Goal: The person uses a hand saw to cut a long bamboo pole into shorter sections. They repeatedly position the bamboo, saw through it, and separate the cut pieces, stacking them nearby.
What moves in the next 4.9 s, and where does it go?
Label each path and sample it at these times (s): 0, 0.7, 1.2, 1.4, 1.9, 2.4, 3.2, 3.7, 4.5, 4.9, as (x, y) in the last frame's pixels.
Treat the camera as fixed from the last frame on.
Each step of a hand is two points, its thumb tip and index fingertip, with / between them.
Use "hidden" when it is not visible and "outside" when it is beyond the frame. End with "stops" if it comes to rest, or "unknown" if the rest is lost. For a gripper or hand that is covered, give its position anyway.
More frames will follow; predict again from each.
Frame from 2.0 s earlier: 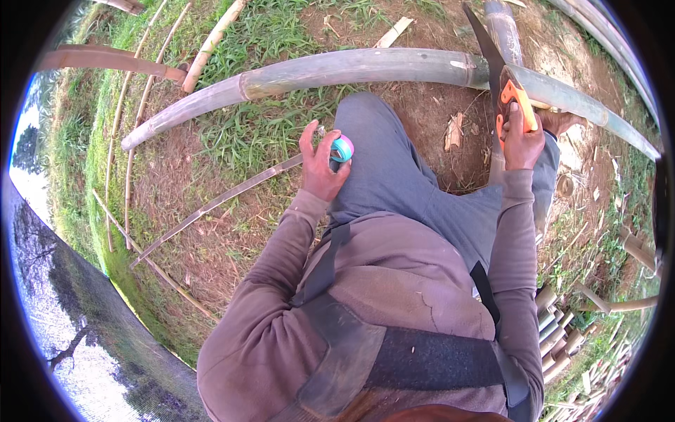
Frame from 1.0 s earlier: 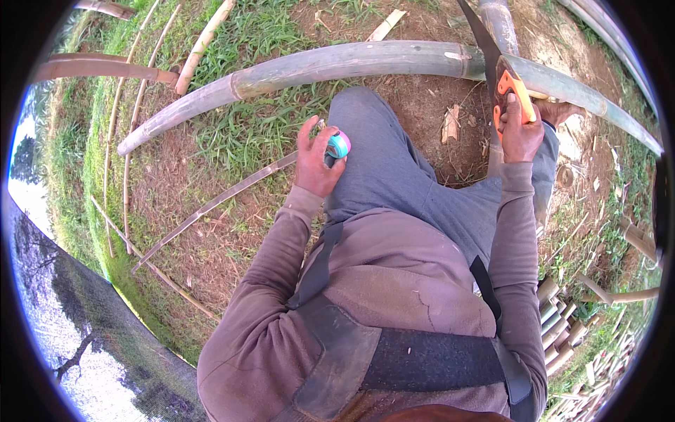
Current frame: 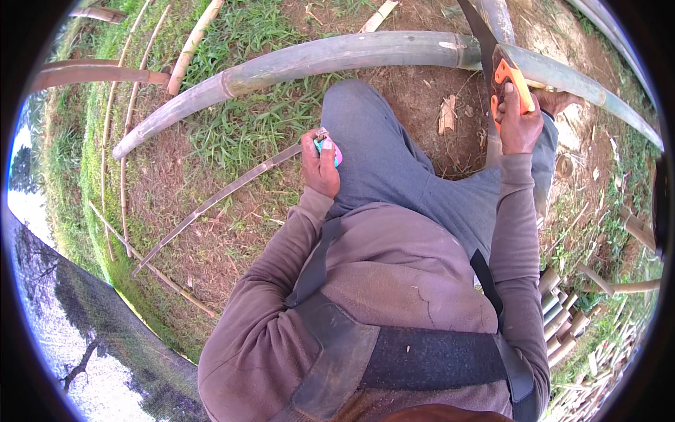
hand saw with orange handle: (493, 58) (493, 58) (493, 58) (493, 58) (502, 73) (502, 73) (502, 73) (504, 58) (506, 86) (501, 53)
teal and pink tape measure: (329, 152) (325, 153) (325, 152) (326, 150) (382, 149) (388, 152) (333, 145) (313, 170) (292, 199) (292, 199)
long green bamboo pole: (413, 47) (413, 47) (413, 47) (413, 47) (413, 47) (413, 47) (413, 47) (413, 47) (426, 51) (428, 52)
left hand: (328, 144)/(324, 132) (309, 131)/(324, 136) (309, 130)/(326, 136) (311, 129)/(328, 135) (391, 163)/(387, 132) (400, 164)/(396, 136) (343, 137)/(337, 133) (338, 99)/(321, 80) (377, 66)/(378, 30) (383, 67)/(385, 30)
right hand: (507, 84)/(507, 86) (506, 84)/(508, 83) (506, 83)/(507, 83) (506, 83)/(506, 83) (472, 135)/(493, 113) (481, 168)/(494, 159) (500, 143)/(530, 129) (501, 89)/(511, 89) (506, 130)/(515, 131) (504, 84)/(511, 88)

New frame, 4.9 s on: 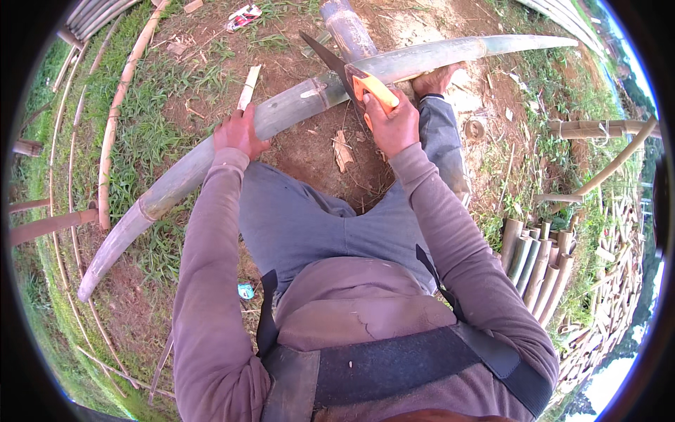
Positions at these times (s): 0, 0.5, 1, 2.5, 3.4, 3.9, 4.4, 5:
hand saw with orange handle: (352, 80) (355, 81) (350, 70) (361, 97) (354, 87) (358, 98) (357, 101) (386, 148)
long green bamboo pole: (298, 102) (300, 102) (308, 97) (351, 83) (301, 102) (298, 102) (296, 103) (291, 106)
right hand: (370, 104)/(378, 103) (368, 103)/(380, 101) (351, 96)/(366, 95) (355, 120)/(365, 116) (375, 110)/(384, 110) (380, 125)/(388, 124) (378, 133)/(386, 130) (403, 182)/(407, 174)

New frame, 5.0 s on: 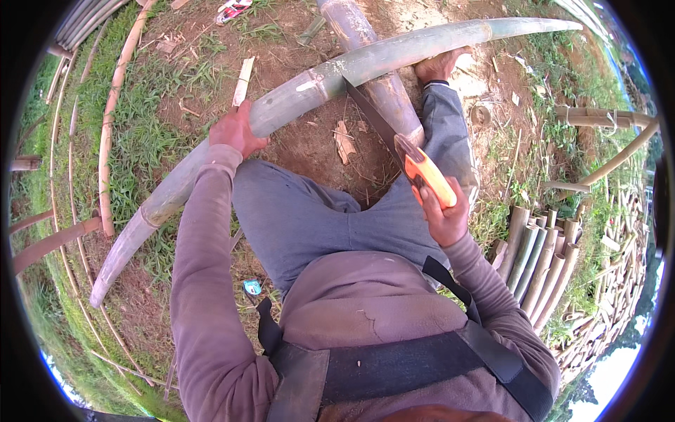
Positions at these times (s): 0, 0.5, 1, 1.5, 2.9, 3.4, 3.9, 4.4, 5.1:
hand saw with orange handle: (399, 146) (400, 147) (394, 135) (399, 129) (419, 85) (409, 82) (410, 83) (401, 80) (397, 78)
long green bamboo pole: (297, 95) (300, 95) (300, 95) (303, 92) (379, 67) (328, 85) (331, 84) (331, 87) (336, 81)
right hand: (415, 180)/(420, 171) (412, 183)/(416, 177) (406, 175)/(412, 169) (405, 172)/(411, 166) (366, 112)/(378, 110) (368, 117)/(378, 113) (369, 117)/(379, 114) (366, 131)/(374, 127) (359, 129)/(367, 130)

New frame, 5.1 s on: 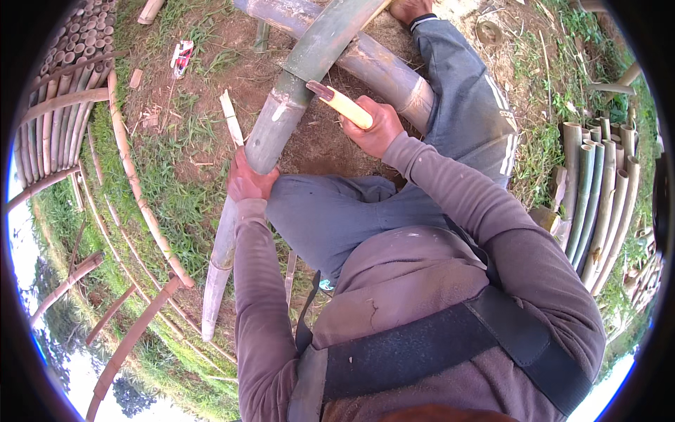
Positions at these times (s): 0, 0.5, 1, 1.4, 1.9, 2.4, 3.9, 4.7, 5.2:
hand saw with orange handle: (322, 92) (312, 96) (476, 58) (485, 51) stops
long green bamboo pole: (285, 108) (314, 59) (387, 40) stops
shorter grey-green bamboo section: hidden hidden (258, 209) (301, 240) (295, 240) (255, 297) (335, 351) (326, 324) (291, 276)
left hand: (279, 175)/(248, 151) (275, 168)/(247, 146) (280, 213)/(246, 177) (314, 236)/(286, 196) (312, 224)/(289, 184) (267, 234)/(233, 248) (354, 368)/(349, 353) (330, 314)/(324, 324) (310, 271)/(295, 262)
right hand: (345, 126)/(355, 121) (338, 130)/(338, 114) (475, 102)/(490, 90) (409, 143)/(400, 128) (392, 212)/(392, 210) (357, 102)/(353, 84) (255, 283)/(253, 264) (383, 108)/(385, 88) (377, 174)/(376, 155)

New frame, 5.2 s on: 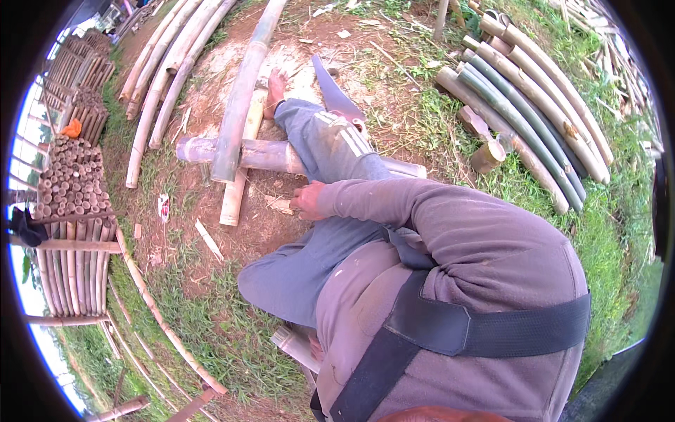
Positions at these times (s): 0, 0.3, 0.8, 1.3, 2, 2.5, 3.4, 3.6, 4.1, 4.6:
teal and pink tape measure: (292, 315) (256, 280) (443, 132) (438, 142) (438, 142) hidden hidden hidden hidden hidden
long green bamboo pole: (247, 79) (247, 79) (247, 79) (242, 85) (227, 80) (215, 156) (198, 271) (217, 288) (223, 262) (223, 262)
thin flat bamboo strip: (318, 415) (318, 415) (318, 415) (318, 415) (318, 415) (318, 415) (318, 415) (318, 415) (310, 382) (287, 385)
left hand: (321, 343)/(304, 340) (270, 277)/(234, 278) (295, 209)/(279, 200) (222, 181)/(225, 191) (215, 263)/(205, 262) (232, 349)/(232, 319) (243, 415)/(245, 405) (256, 399)/(263, 389) (304, 329)/(298, 335) (275, 340)/(269, 338)
right hand: (301, 221)/(297, 210) (272, 263)/(263, 246) (436, 137)/(444, 125) (336, 144)/(339, 127) (266, 102)/(281, 101) (199, 189)/(204, 201) (242, 212)/(250, 205) (257, 202)/(260, 194) (301, 204)/(301, 198) (275, 237)/(260, 229)

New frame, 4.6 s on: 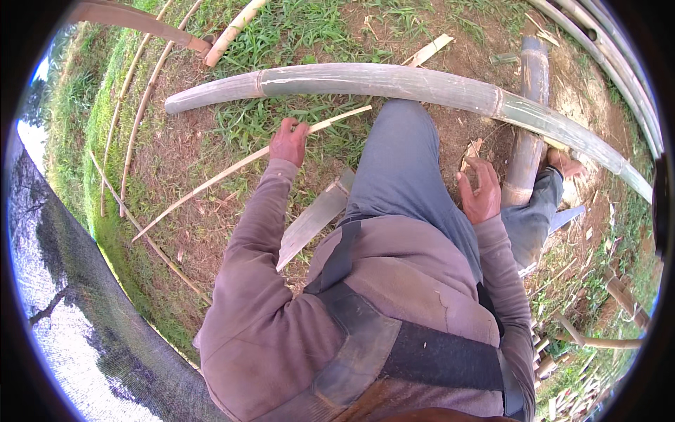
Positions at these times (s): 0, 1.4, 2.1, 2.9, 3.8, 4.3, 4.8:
long green bamboo pole: (422, 85) (486, 102) (404, 79) (410, 84) stops
thin flat bamboo strip: (248, 160) (425, 168) (371, 159) (322, 124) (348, 85) (451, 74) (493, 95)
left hand: (308, 136)/(308, 128) (477, 121)/(487, 81) (380, 96)/(398, 58) (383, 142)/(379, 119) (410, 113)/(405, 92) (402, 93)/(405, 76) (391, 88)/(399, 72)
right hand: (458, 177)/(468, 159) (502, 193)/(514, 185) (503, 188)/(515, 181) (511, 159)/(524, 147) (528, 141)/(538, 127) (518, 116)/(528, 103) (526, 243)/(524, 244)

